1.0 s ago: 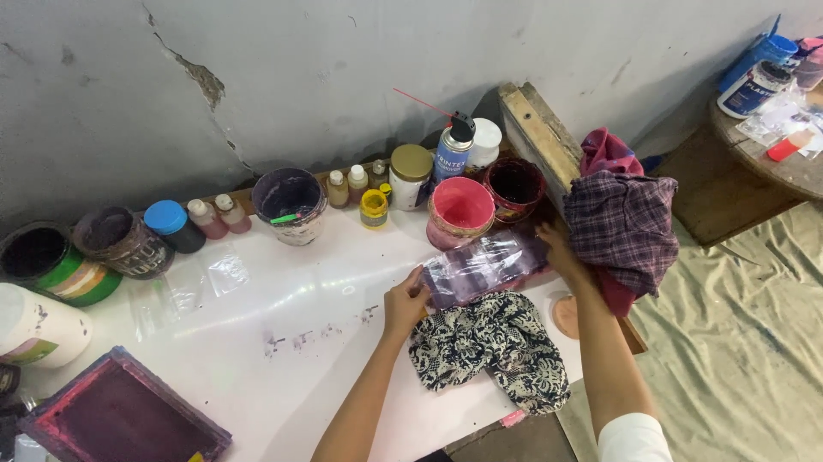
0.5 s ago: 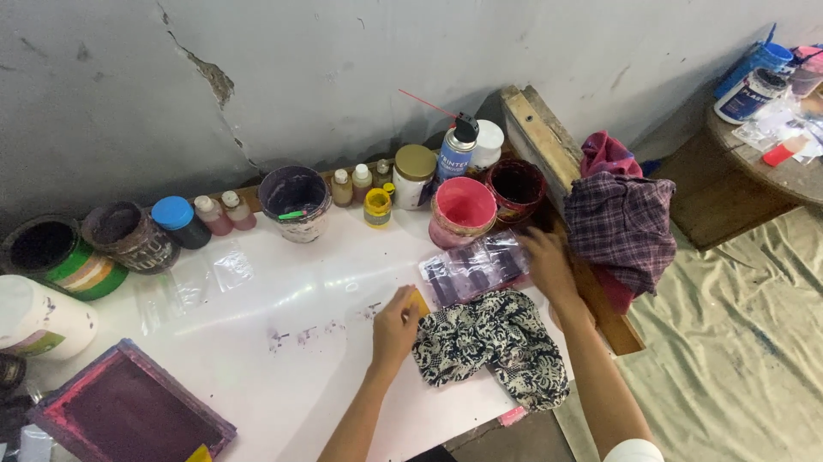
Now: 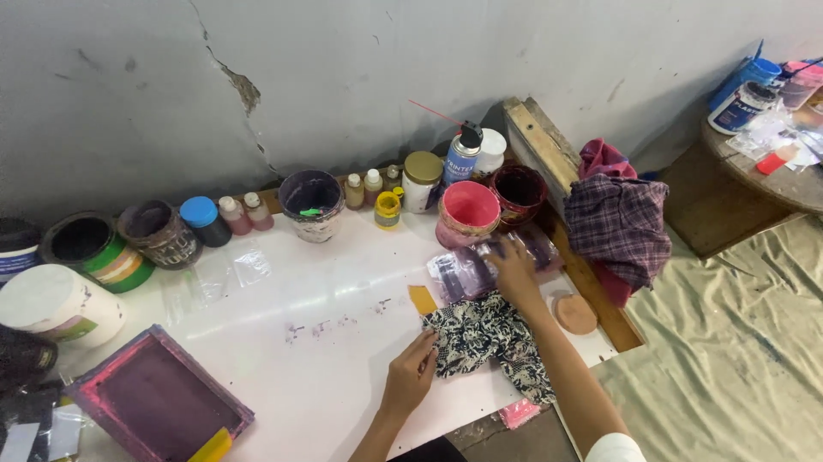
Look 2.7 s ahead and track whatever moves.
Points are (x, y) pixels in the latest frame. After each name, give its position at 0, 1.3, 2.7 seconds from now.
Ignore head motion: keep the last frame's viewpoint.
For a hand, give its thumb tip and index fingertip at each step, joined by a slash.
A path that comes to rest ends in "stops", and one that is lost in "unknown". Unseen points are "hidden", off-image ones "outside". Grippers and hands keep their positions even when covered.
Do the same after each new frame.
black and white patterned cloth: (486, 339) (413, 371) (395, 370)
left hand: (437, 355)/(437, 334) (368, 372)/(368, 374) (331, 377)/(339, 322)
right hand: (505, 270)/(481, 260) (386, 379)/(378, 377) (402, 365)/(396, 348)

